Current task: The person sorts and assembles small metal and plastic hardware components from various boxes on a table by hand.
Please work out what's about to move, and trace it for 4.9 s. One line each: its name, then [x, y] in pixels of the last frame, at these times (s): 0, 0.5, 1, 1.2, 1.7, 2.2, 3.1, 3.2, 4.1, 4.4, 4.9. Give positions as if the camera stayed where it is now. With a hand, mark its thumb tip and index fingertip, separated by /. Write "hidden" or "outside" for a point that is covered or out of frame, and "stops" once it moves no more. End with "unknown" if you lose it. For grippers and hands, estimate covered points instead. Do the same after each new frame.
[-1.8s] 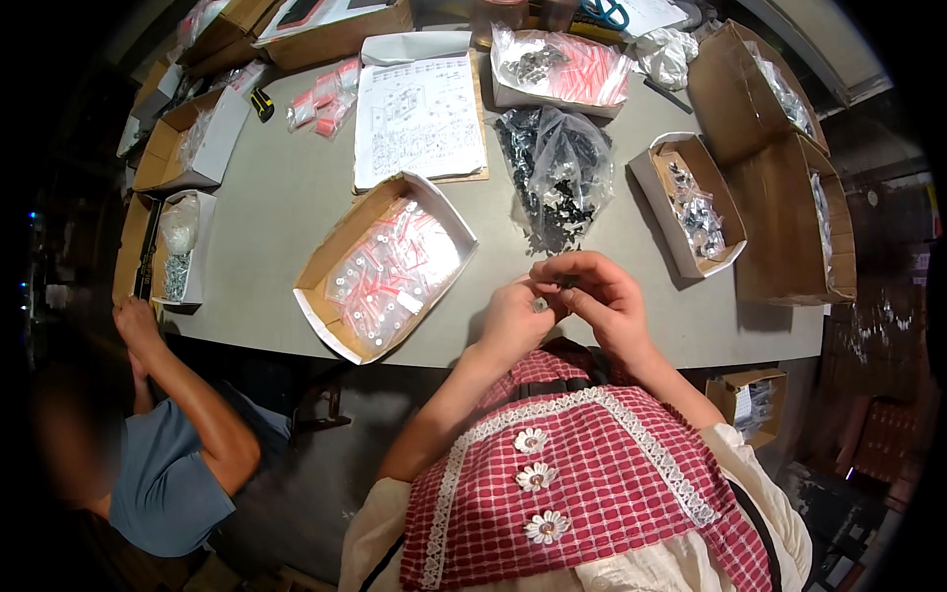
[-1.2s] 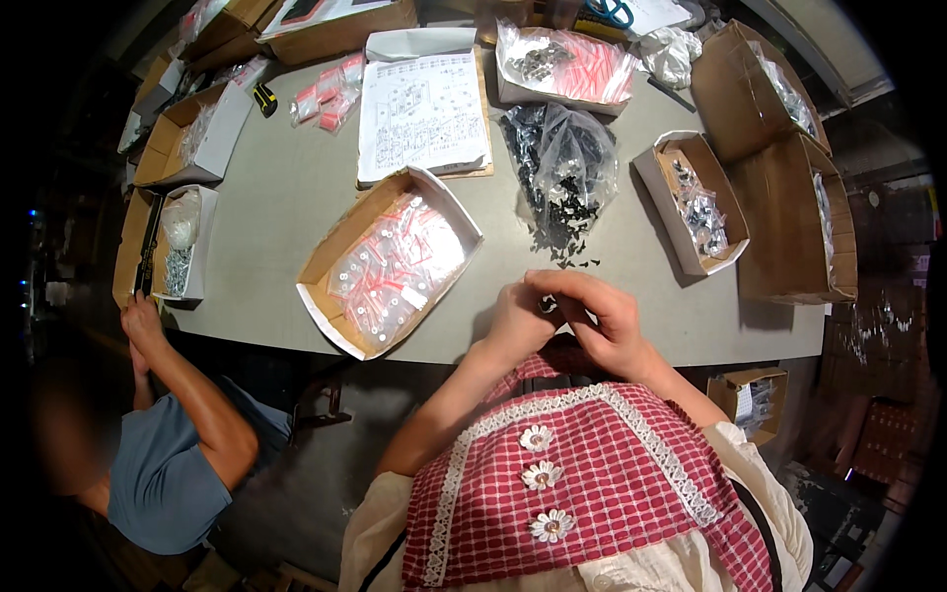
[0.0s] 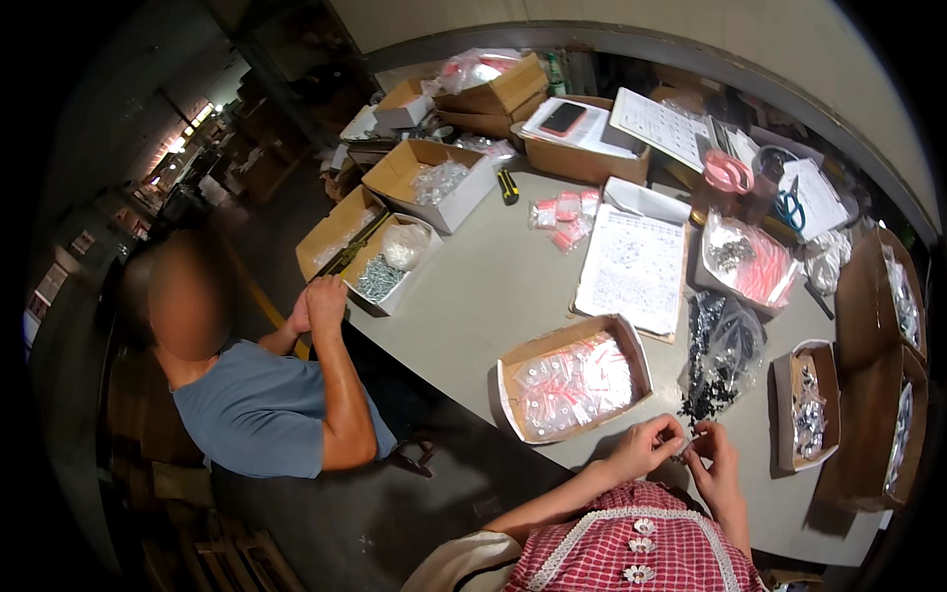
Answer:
small clear zip bag with washer: hidden hidden hidden hidden hidden hidden [637, 425] [639, 417] [660, 457] [685, 461] [695, 461]
left hand: [678, 442]/[677, 436] [679, 444]/[673, 444] [675, 441]/[673, 442] [666, 426]/[667, 429] [671, 431]/[673, 436] [589, 379]/[575, 374] [630, 417]/[624, 420] [602, 393]/[592, 394] [664, 449]/[658, 443] [689, 464]/[672, 467] [687, 467]/[680, 465]
right hand: [689, 453]/[697, 431] [685, 448]/[688, 450] [688, 452]/[692, 460] [692, 449]/[690, 448] [678, 469]/[676, 466] [714, 455]/[709, 446] [655, 412]/[656, 397] [658, 408]/[655, 401] [665, 466]/[670, 476] [676, 475]/[684, 479] [700, 456]/[703, 467]

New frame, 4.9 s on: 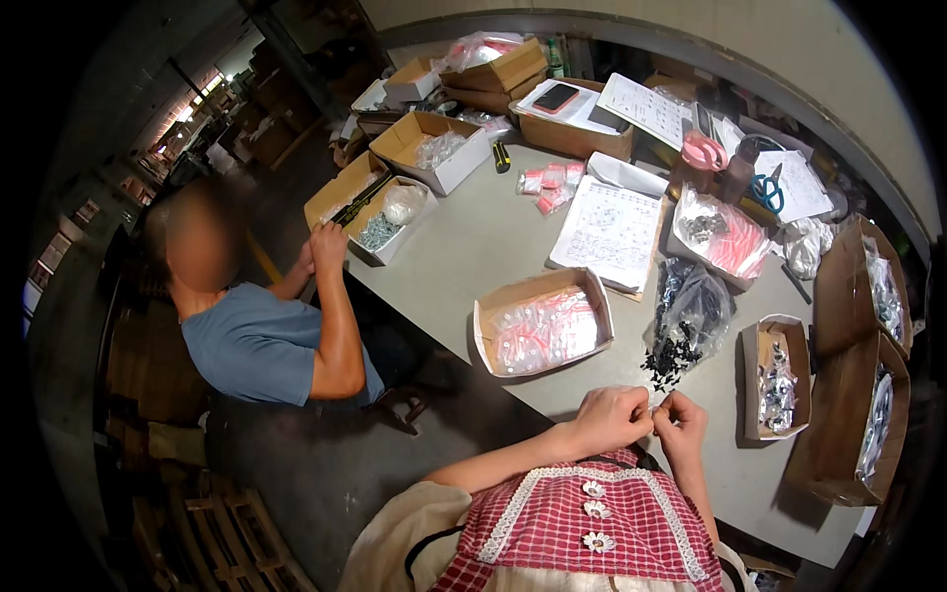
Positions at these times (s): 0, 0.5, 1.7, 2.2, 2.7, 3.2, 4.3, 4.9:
small clear zip bag with washer: [653, 410] [662, 395] [645, 383] [633, 382] [611, 367] [611, 382] [617, 380] [624, 384]
handful of small black screws: hidden hidden hidden [689, 403] [678, 403] [657, 372] [680, 393] [624, 378]
left hand: [644, 413]/[637, 411] [647, 422]/[657, 394] [642, 401]/[645, 383] [636, 395]/[641, 376] [616, 375]/[616, 357] [620, 394]/[628, 372] stops
right hand: [659, 407]/[662, 419] [649, 404]/[658, 389] [675, 387]/[679, 375] [696, 390]/[696, 384] [698, 395]/[690, 391] [661, 385]/[656, 377] [678, 405]/[684, 393] [638, 386]/[638, 376]

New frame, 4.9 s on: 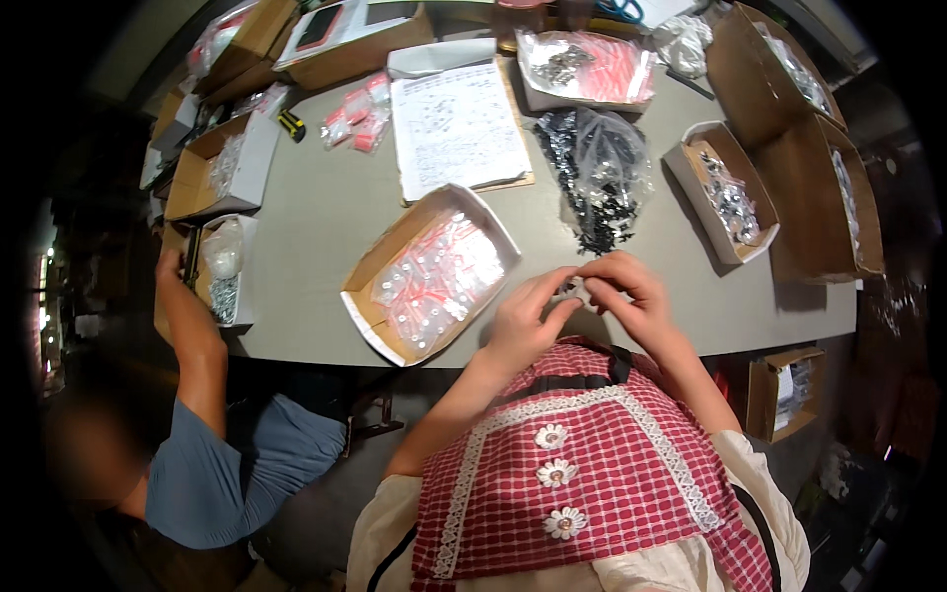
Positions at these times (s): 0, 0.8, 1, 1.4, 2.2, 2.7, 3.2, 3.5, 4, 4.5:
small clear zip bag with washer: [571, 292] [571, 264] [559, 261] [564, 268] [574, 282] [580, 286] [581, 293] [584, 275] [556, 292] [611, 266]
handful of small black screws: [568, 287] hidden hidden hidden hidden hidden hidden hidden [553, 292] [608, 270]
left hand: [575, 303]/[571, 270] [561, 284]/[557, 258] [553, 275]/[553, 258] [562, 277]/[562, 261] [573, 285]/[566, 279] [571, 291]/[563, 292] [568, 289]/[559, 289] [569, 283]/[567, 279] [543, 296]/[541, 283] [509, 277]/[503, 268]
right hand: [590, 288]/[582, 276] [598, 261]/[593, 257] [615, 251]/[610, 245] [620, 257]/[621, 256] [589, 283]/[597, 278] [586, 284]/[592, 286] [593, 290]/[604, 298] [602, 277]/[609, 287] [577, 286]/[574, 302] [642, 249]/[634, 250]

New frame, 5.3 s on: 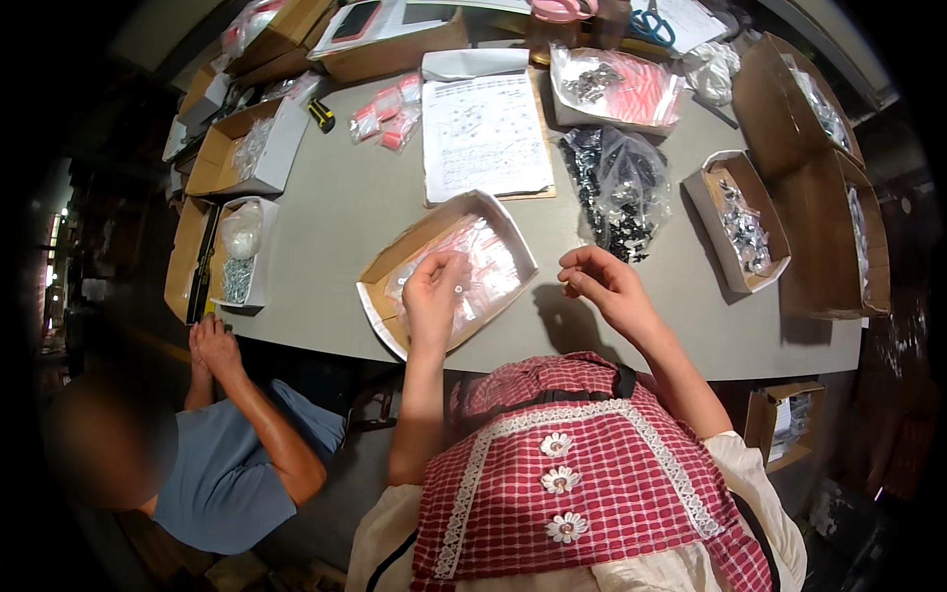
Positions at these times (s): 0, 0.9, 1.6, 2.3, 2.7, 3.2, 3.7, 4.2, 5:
small clear zip bag with washer: [457, 284] [547, 291] [575, 304] [579, 310] [577, 300] [568, 305] [573, 308] [560, 310] hidden
left hand: [459, 259]/[464, 260] [543, 281]/[543, 274] [579, 309]/[560, 311] [567, 317]/[558, 309] [581, 320]/[573, 289] [580, 314]/[573, 288] [564, 296]/[574, 294] [561, 312]/[557, 294] [574, 292]/[546, 299]
right hand: [570, 277]/[563, 265] [563, 292]/[562, 286] [572, 320]/[592, 322] [583, 303]/[594, 307] [583, 293]/[593, 287] [591, 309]/[595, 295] [592, 305]/[596, 300] [597, 328]/[580, 319] [627, 261]/[633, 246]

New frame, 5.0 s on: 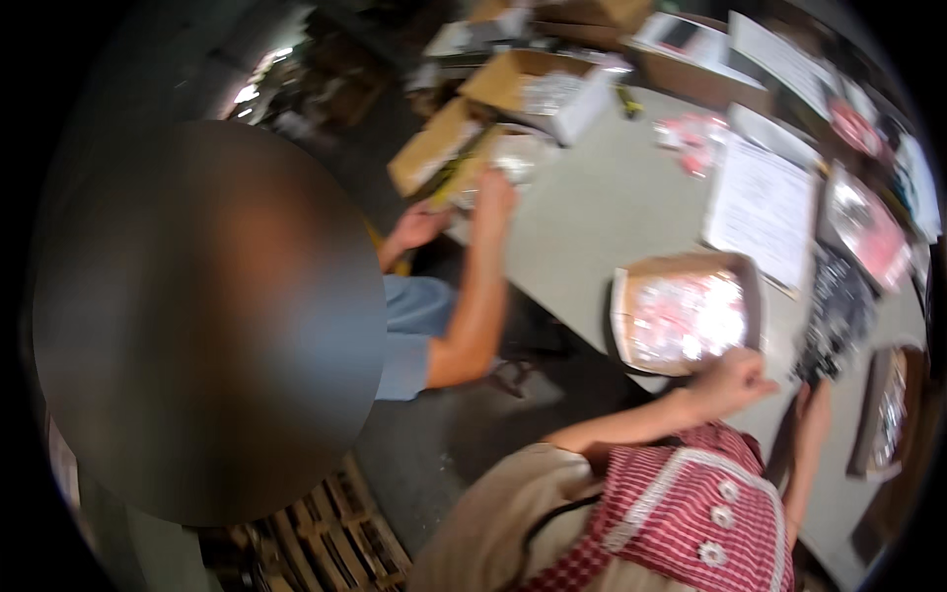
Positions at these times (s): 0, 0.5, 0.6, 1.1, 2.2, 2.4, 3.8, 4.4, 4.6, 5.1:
small clear zip bag with washer: hidden hidden hidden hidden [743, 412] [747, 412] [754, 421] [767, 398] [766, 402] [765, 413]
handful of small black screws: hidden [809, 397] [812, 394] hidden [754, 415] [753, 413] hidden hidden hidden [762, 417]
left hand: [769, 388]/[746, 381] [771, 385]/[750, 379] [770, 385]/[750, 380] [769, 400]/[752, 390] [754, 419]/[760, 411] [762, 421]/[758, 415] [767, 434]/[760, 416] [765, 395]/[760, 387] [764, 396]/[756, 390] [770, 399]/[764, 395]
right hand: [806, 387]/[815, 377] [828, 387]/[825, 379] [829, 392]/[826, 379] [824, 397]/[821, 378] [764, 426]/[760, 401] [771, 426]/[769, 400] [760, 425]/[763, 407] [774, 403]/[780, 392] [771, 402]/[775, 406] [782, 407]/[782, 421]

